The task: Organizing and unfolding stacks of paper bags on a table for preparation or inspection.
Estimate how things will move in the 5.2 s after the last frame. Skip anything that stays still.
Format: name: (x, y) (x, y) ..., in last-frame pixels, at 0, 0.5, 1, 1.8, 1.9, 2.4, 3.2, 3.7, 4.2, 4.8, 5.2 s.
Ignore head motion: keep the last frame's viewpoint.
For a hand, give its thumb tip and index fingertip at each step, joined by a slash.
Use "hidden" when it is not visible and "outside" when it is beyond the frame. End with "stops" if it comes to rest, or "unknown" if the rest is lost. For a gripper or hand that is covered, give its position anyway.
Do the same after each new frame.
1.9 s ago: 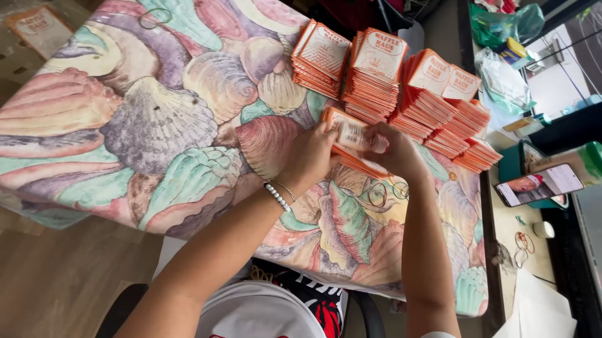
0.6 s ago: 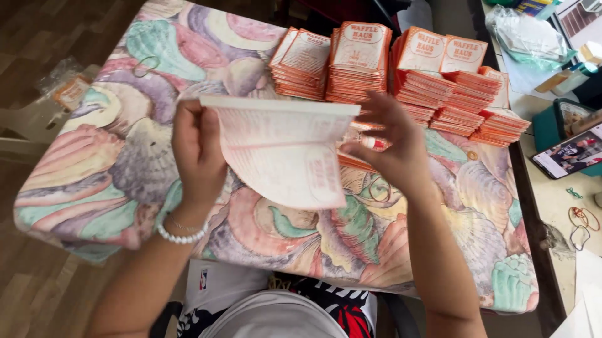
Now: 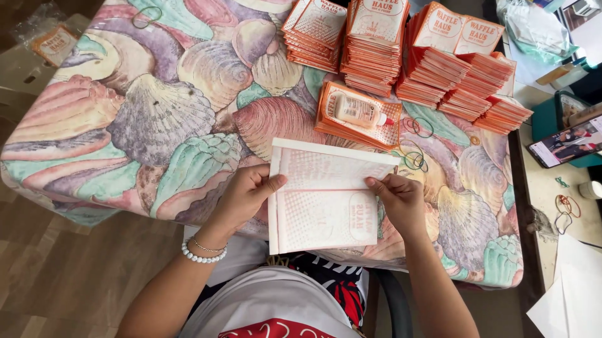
orange and white paper bag: (327, 195) (328, 207) (336, 221) (326, 262) (326, 262) (325, 262) (323, 261) (326, 256) (332, 175) (321, 163) (321, 176)
orange and white paper bag: hidden hidden hidden (332, 199) (341, 203) (308, 228) (272, 243) (267, 244) hidden hidden hidden
orange and white paper bag: hidden (188, 133) (282, 183) (283, 195) (283, 196) (284, 131) (318, 214) (313, 217) (331, 166) (320, 162) (317, 167)
left hand: (277, 175)/(275, 188) (151, 134)/(155, 127) (252, 161)/(254, 169) (291, 173)/(281, 187) (289, 170)/(280, 186) (248, 143)/(252, 144) (267, 228)/(296, 217) (288, 224)/(310, 181) (305, 166)/(307, 141) (289, 177)/(279, 144) (293, 171)/(277, 140)
right hand: (372, 182)/(372, 190) (369, 196)/(361, 198) (367, 202)/(350, 202) (374, 202)/(381, 191) (390, 208)/(397, 203) (347, 254)/(339, 253) (347, 268)/(348, 253) (356, 221)/(379, 188) (358, 175)/(391, 142) (346, 175)/(356, 177) (355, 162)/(362, 164)

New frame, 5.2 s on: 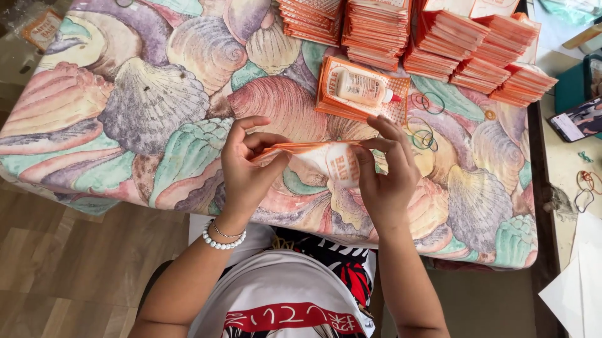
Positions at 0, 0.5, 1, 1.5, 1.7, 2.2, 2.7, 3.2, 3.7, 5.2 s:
orange and white paper bag: (315, 150) (318, 147) (325, 151) (342, 168) (340, 168) (324, 165) (319, 150) (332, 159) (336, 162) hidden
orange and white paper bag: hidden hidden hidden hidden hidden hidden outside outside (337, 108) (326, 154)
left hand: (289, 155)/(270, 123) (285, 149)/(265, 123) (282, 156)/(284, 148) (312, 196)/(317, 164) (313, 197)/(315, 166) (307, 191)/(309, 162) (283, 10)/outside outside (290, 91)/(280, 82) outside/(196, 17)
right hand: (355, 143)/(362, 145) (352, 156)/(398, 116) (356, 168)/(379, 128) (381, 174)/(399, 135) (358, 161)/(386, 123) (321, 187)/(325, 143) (312, 180)/(314, 156) (335, 151)/(334, 151) (369, 115)/(382, 92) (366, 142)/(357, 144)

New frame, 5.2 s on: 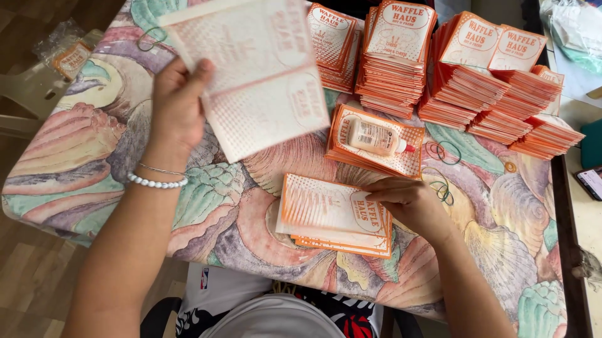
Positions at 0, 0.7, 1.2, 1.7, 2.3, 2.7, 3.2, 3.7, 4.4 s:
orange and white paper bag: (334, 208) (330, 238) (330, 238) hidden hidden hidden hidden hidden hidden
orange and white paper bag: (252, 80) (334, 162) (340, 172) (330, 221) hidden hidden hidden hidden hidden
orange and white paper bag: hidden hidden (279, 170) (284, 140) (322, 224) stops
orange and white paper bag: hidden hidden hidden hidden (336, 35) (331, 42) (355, 168) (357, 165) (356, 158)
left hand: (209, 60)/(209, 74) (311, 132)/(303, 138) (294, 139)/(300, 136) (223, 135)/(232, 121) (309, 69)/(319, 51) (280, 37)/(284, 39) (317, 150)/(302, 138) (315, 143)/(316, 147) (299, 121)/(292, 131)
right hand: (376, 197)/(367, 199) (381, 171)/(386, 166) (389, 174)/(388, 189) (381, 200)/(356, 197) (417, 174)/(402, 181) (410, 178)/(393, 183) (383, 188)/(402, 156) (393, 172)/(399, 174) (395, 178)/(402, 189)

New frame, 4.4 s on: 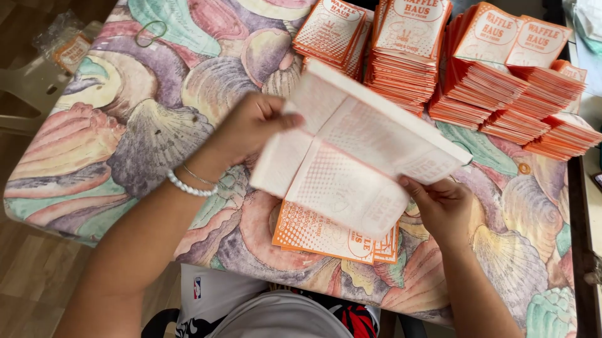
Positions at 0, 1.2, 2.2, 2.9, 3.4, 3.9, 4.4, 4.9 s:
orange and white paper bag: (362, 160) (324, 243) (324, 243) (324, 243) (324, 243) hidden hidden hidden
orange and white paper bag: hidden (362, 173) (344, 207) (296, 215) (296, 215) (296, 215) (296, 215) hidden
orange and white paper bag: (293, 136) hidden (277, 68) (386, 256) stops
orange and white paper bag: hidden hidden hidden (346, 32) (352, 35) (371, 168) (380, 183) (373, 185)
left hand: (303, 122)/(296, 132) (319, 138)/(316, 153) (218, 48)/(222, 37) (317, 128)/(337, 115) (310, 54)/(320, 53) (303, 128)/(298, 128) (327, 155)/(336, 157) (308, 148)/(303, 158)
right hand: (402, 180)/(409, 190) (415, 174)/(419, 183) (398, 196)/(381, 197) (439, 186)/(421, 185) (441, 181)/(423, 180) (411, 209)/(424, 156) (405, 181)/(406, 188) (407, 181)/(406, 188)

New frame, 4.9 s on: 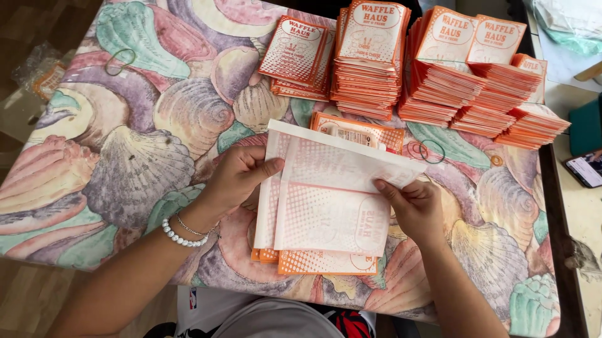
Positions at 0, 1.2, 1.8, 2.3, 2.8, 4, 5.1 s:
orange and white paper bag: (339, 192) (334, 241) (334, 241) hidden hidden hidden hidden
orange and white paper bag: hidden (333, 156) (375, 175) (332, 208) (335, 216) hidden hidden
orange and white paper bag: hidden hidden (231, 103) (326, 260) (320, 278) stops
orange and white paper bag: hidden hidden hidden (297, 50) (297, 50) (357, 189) (308, 235)
left hand: (276, 161)/(273, 171) (277, 145)/(280, 155) (165, 105)/(168, 97) (274, 235)/(301, 239) (280, 111)/(292, 100) (288, 191)/(305, 178) (237, 111)/(246, 107)
right hand: (379, 184)/(378, 192) (372, 171)/(376, 177) (416, 170)/(422, 155) (383, 210)/(355, 209) (369, 195)/(363, 186) (378, 192)/(385, 187) (409, 231)/(360, 197)

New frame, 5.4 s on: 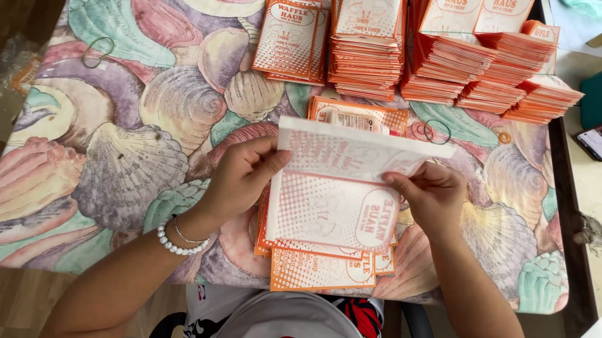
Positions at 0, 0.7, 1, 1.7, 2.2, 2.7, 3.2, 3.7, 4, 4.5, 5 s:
orange and white paper bag: (340, 183) (321, 217) hidden hidden hidden hidden hidden hidden hidden hidden hidden
orange and white paper bag: hidden (257, 102) (323, 222) (337, 251) (337, 251) (337, 251) hidden hidden hidden hidden hidden
orange and white paper bag: hidden hidden hidden (283, 45) (345, 184) (347, 180) (323, 215) hidden hidden hidden hidden
orange and white paper bag: hidden hidden hidden hidden hidden hidden (254, 83) (345, 181) (343, 176) (319, 198) (296, 219)
orange and white paper bag: hidden hidden hidden hidden hidden hidden hidden hidden (250, 142) (324, 200) (362, 235)
left hand: (293, 148)/(302, 155) (194, 105)/(203, 89) (262, 177)/(293, 187) (261, 75)/(273, 73) (287, 166)/(281, 143) (287, 144)/(291, 144) (189, 63)/(191, 68) (290, 147)/(294, 149) (242, 102)/(232, 111) (267, 151)/(296, 152) (287, 84)/(297, 71)
right hand: (386, 179)/(396, 174) (378, 200)/(346, 205) (399, 200)/(370, 206) (396, 180)/(387, 174) (373, 186)/(403, 136) (387, 173)/(390, 190) (381, 209)/(349, 191) (385, 168)/(389, 174) (390, 177)/(406, 194) (402, 204)/(375, 207) (412, 172)/(399, 161)

